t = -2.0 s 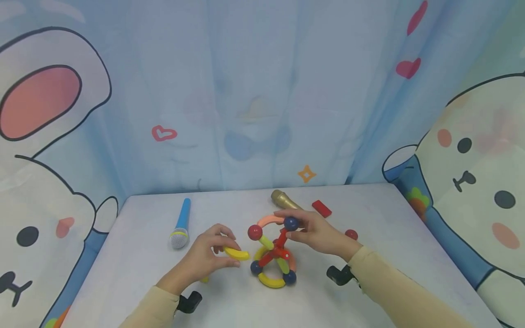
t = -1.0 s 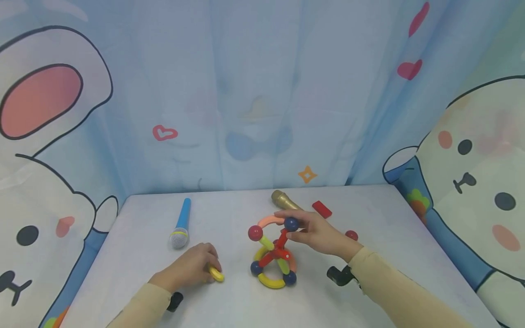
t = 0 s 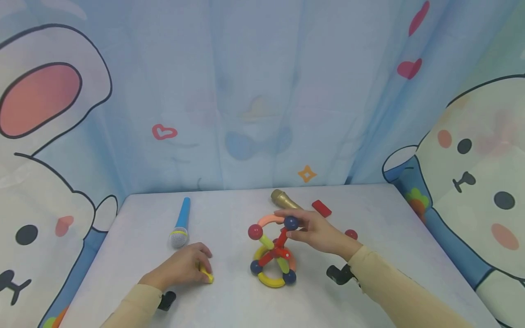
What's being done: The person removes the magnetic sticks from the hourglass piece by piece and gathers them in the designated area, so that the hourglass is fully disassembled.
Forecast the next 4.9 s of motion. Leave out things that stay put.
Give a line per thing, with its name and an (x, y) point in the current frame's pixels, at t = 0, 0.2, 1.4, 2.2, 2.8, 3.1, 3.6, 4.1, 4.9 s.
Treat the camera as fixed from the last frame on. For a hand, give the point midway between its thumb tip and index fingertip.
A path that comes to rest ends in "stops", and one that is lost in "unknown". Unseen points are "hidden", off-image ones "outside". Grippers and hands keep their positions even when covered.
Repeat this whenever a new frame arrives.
left hand: (227, 274) (225, 274) (281, 235) (285, 233) stops

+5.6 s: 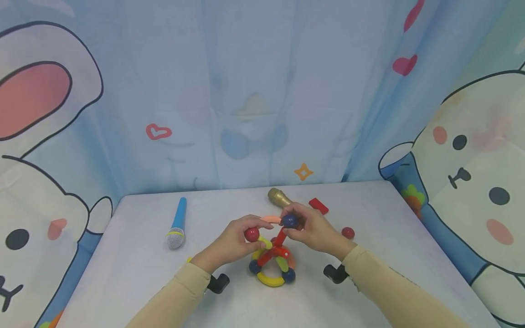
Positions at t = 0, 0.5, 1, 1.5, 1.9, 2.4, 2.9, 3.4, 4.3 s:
blue magnetic ball: (290, 221) (292, 221) (301, 219) (302, 219) (315, 219) (362, 225) (359, 228) (360, 229) (364, 233)
right hand: (296, 223) (298, 223) (300, 224) (306, 220) (319, 221) (370, 224) (369, 227) (371, 227) (375, 230)

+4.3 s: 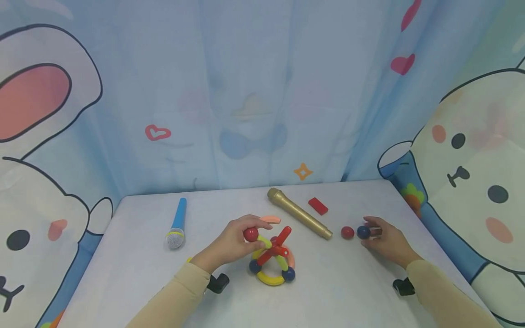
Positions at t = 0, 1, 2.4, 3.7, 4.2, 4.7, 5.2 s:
red magnetic ball: (251, 234) (250, 235) (249, 238) (253, 243) stops
peach curved magnetic stick: (269, 220) (269, 219) (261, 217) (258, 218) (257, 218) (253, 219) (251, 219)
short red magnetic stick: (282, 251) (282, 251) (280, 241) hidden hidden hidden hidden
short red magnetic stick: (283, 235) (283, 235) (276, 225) (272, 222) stops
left hand: (283, 235) (283, 235) (277, 234) (276, 238) (275, 238) (272, 233) (269, 234)
right hand: (374, 229) (293, 234) (285, 225) (276, 242) (268, 245) stops

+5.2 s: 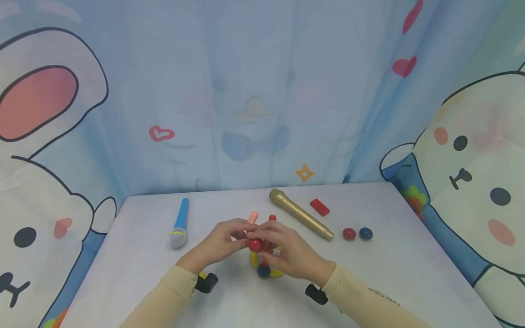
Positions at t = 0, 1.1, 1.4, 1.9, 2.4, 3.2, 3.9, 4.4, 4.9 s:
red magnetic ball: (256, 245) (260, 242) (263, 239) (286, 235) (357, 244) (363, 246) stops
peach curved magnetic stick: (253, 220) (248, 222) (243, 222) (222, 247) (213, 259) stops
left hand: (271, 234) (268, 235) (263, 235) (241, 256) (233, 269) (232, 273) (272, 240) (288, 238) (287, 242)
right hand: (269, 244) (272, 242) (274, 240) (298, 236) (366, 242) (375, 245) (377, 246) (362, 236) (292, 239)

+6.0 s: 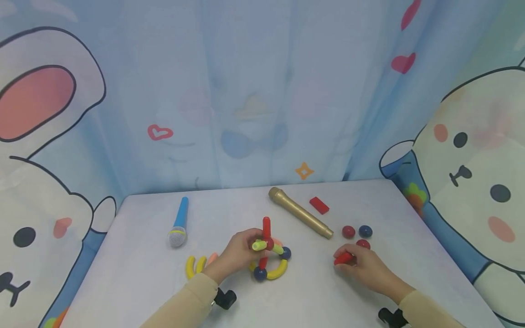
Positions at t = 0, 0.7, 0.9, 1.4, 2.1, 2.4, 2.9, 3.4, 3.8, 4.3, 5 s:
short red magnetic stick: (343, 259) (336, 262) (337, 262) (337, 266) (326, 259) stops
short red magnetic stick: (267, 228) (266, 228) (266, 228) (266, 228) (267, 229) (266, 229) (294, 220) (344, 259) (335, 260) stops
right hand: (347, 259) (341, 262) (342, 262) (343, 265) (320, 237) (279, 230) (304, 220) (351, 257) (343, 258) (346, 258) (271, 246)

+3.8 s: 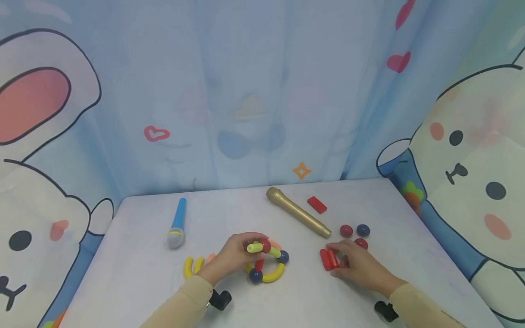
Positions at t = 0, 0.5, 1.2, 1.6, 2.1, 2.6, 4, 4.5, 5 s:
short lime green magnetic stick: (254, 248) (254, 247) (256, 245) (281, 235) (346, 258) (339, 258) stops
right hand: (341, 257) (345, 257) (269, 246) (294, 233) (354, 254) (348, 255) (278, 248) (278, 247) (280, 243)

